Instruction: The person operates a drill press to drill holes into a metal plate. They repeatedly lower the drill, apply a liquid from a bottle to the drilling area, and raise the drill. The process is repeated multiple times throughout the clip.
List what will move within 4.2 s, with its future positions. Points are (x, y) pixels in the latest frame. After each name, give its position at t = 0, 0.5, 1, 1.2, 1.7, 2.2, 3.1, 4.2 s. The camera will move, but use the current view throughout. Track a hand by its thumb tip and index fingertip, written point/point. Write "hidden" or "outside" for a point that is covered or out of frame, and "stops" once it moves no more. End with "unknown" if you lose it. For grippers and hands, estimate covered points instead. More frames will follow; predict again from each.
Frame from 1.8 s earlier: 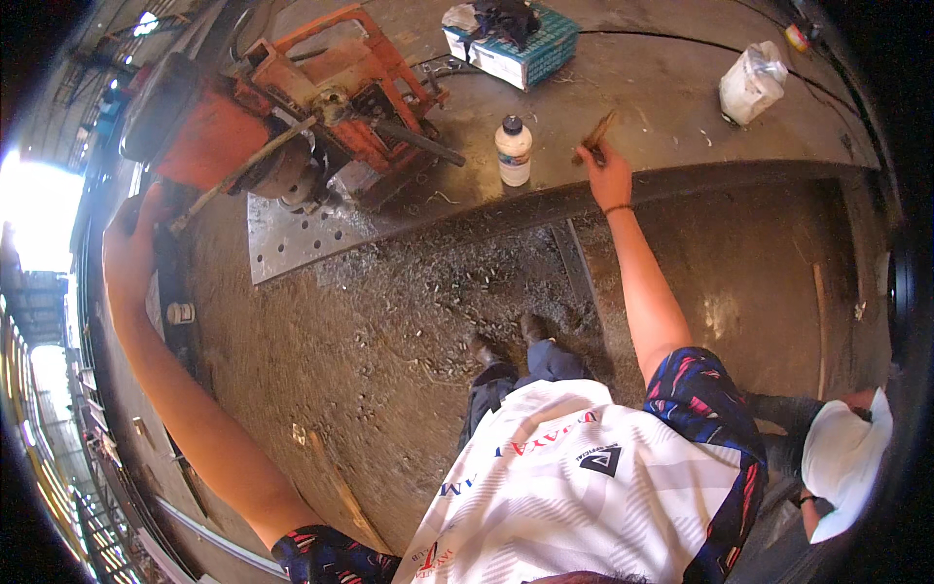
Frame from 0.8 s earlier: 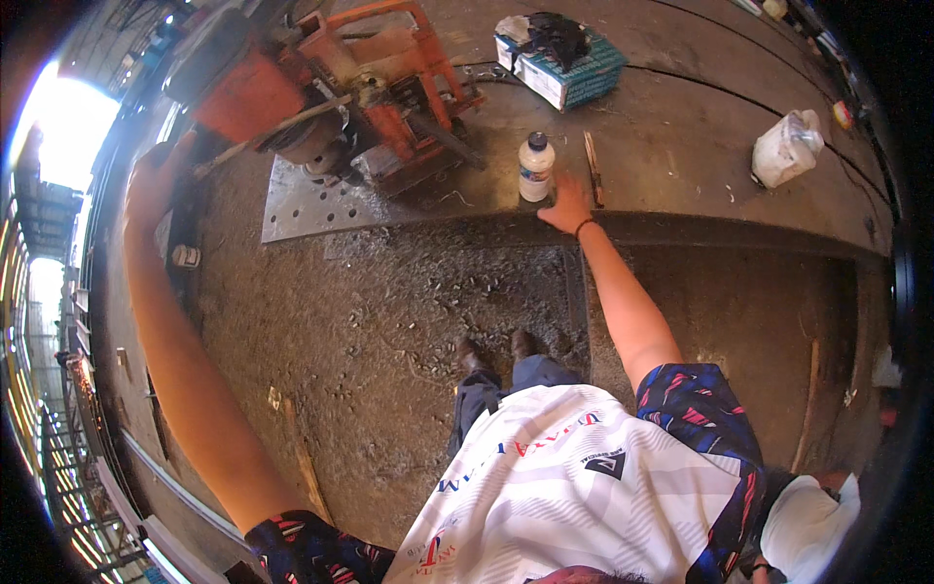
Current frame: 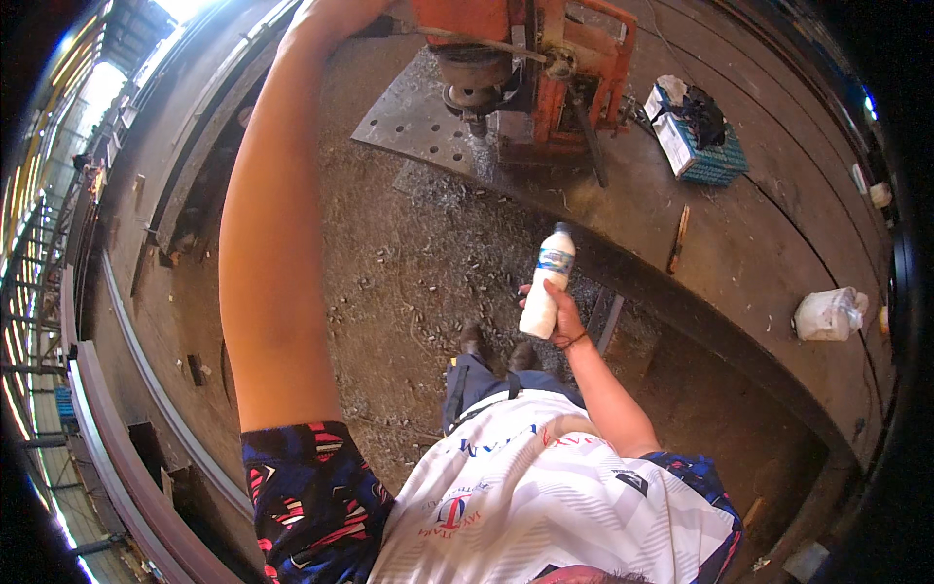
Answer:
plastic bottle of white coolant with blue cap: (547, 283) (510, 286) (509, 286) (509, 285) (497, 287) (454, 278) (406, 247) (417, 247)
drill press feed lever with black grip: (467, 39) (464, 38) (468, 40) (466, 38) (463, 39) (443, 35) (451, 33) (440, 39)
left hand: outside/(373, 12) outside/(372, 6) outside/(364, 1) outside/(363, 4) outside outside (443, 229)/(466, 239) (456, 242)/(470, 242)
right hand: (549, 282)/(532, 283) (509, 284)/(500, 289) (507, 283)/(498, 287) (506, 286)/(499, 288) (497, 283)/(490, 288) (470, 275)/(466, 280) (455, 109)/(483, 103) (327, 45)/(349, 36)

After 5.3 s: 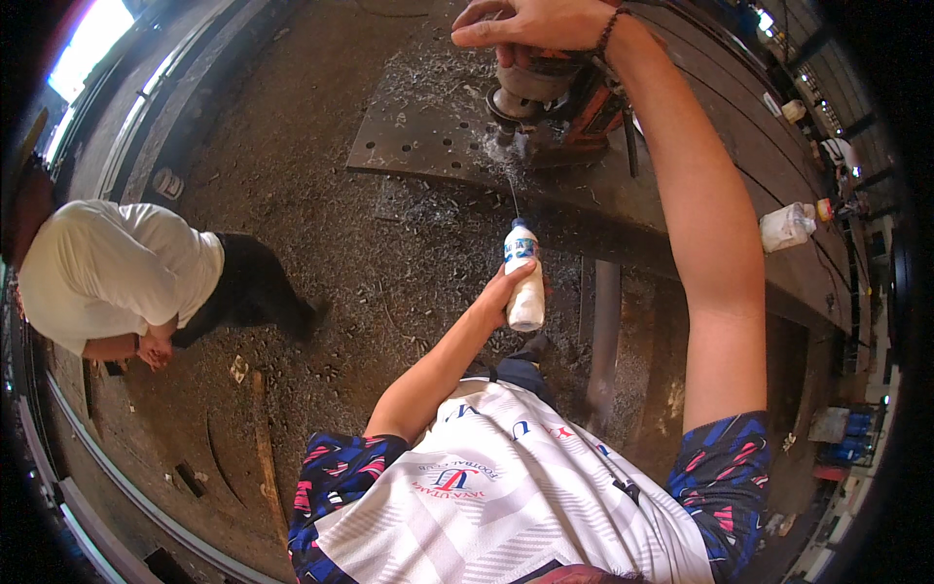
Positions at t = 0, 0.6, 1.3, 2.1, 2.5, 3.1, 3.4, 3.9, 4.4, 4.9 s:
right hand: (459, 39)/(472, 36) (457, 28)/(470, 29) (476, 13)/(483, 15) (478, 22)/(483, 21) (475, 25)/(482, 26) (474, 36)/(480, 29) (468, 38)/(477, 30) (468, 40)/(475, 30) (464, 39)/(472, 32) (463, 42)/(467, 34)

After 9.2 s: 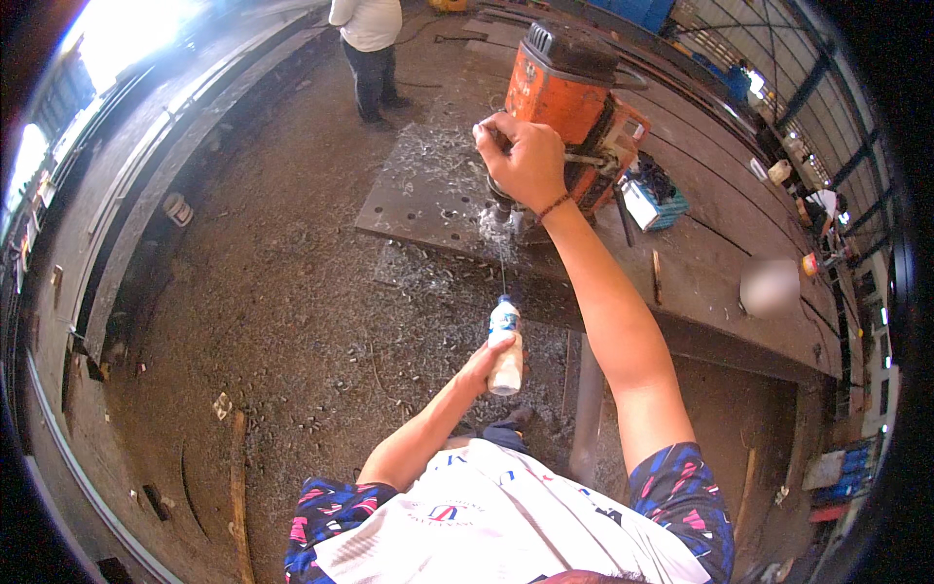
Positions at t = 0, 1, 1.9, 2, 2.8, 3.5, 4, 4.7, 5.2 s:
plastic bottle of white coolant with blue cap: (505, 346) (513, 326) (526, 344) (528, 344) (541, 344) stops
drill press feed lever with black grip: (562, 156) (547, 158) (528, 150) (524, 150) (506, 145) (512, 145) stops
left hand: (513, 337)/(515, 336) (508, 318)/(503, 309) (528, 108)/(486, 123) (517, 113)/(480, 124) (495, 117)/(458, 119) (503, 118)/(467, 117) (512, 119)/(467, 120) (505, 127)/(483, 141) (511, 126)/(485, 142)
right hand: (480, 132)/(486, 134) (518, 318)/(511, 313) (519, 343)/(516, 345) (521, 345)/(519, 345) (538, 348)/(531, 344) stops

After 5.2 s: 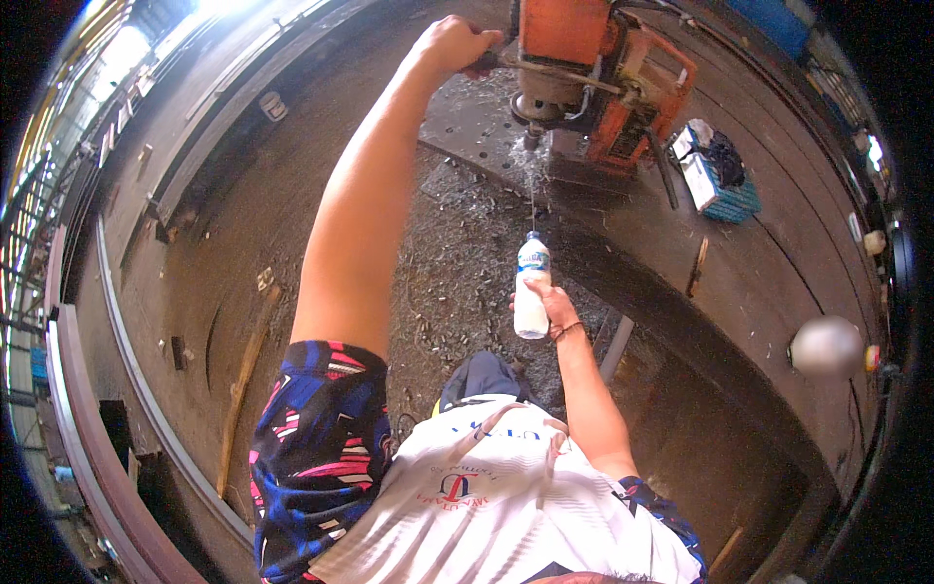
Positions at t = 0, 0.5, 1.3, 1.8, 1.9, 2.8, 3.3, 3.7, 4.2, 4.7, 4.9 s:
left hand: (501, 33)/(484, 51) (498, 35)/(479, 53) (491, 38)/(478, 51) (489, 40)/(476, 53) (488, 40)/(476, 54) (492, 43)/(470, 52) (493, 46)/(467, 53) stops
right hand: (526, 281)/(520, 284) (525, 282)/(519, 285) (525, 285)/(518, 288) (529, 286)/(522, 280) (533, 284)/(523, 277) (528, 291)/(517, 293) (528, 291)/(518, 293) (542, 283)/(526, 273) (545, 285)/(528, 280) (528, 288)/(520, 287) (528, 289)/(520, 289)

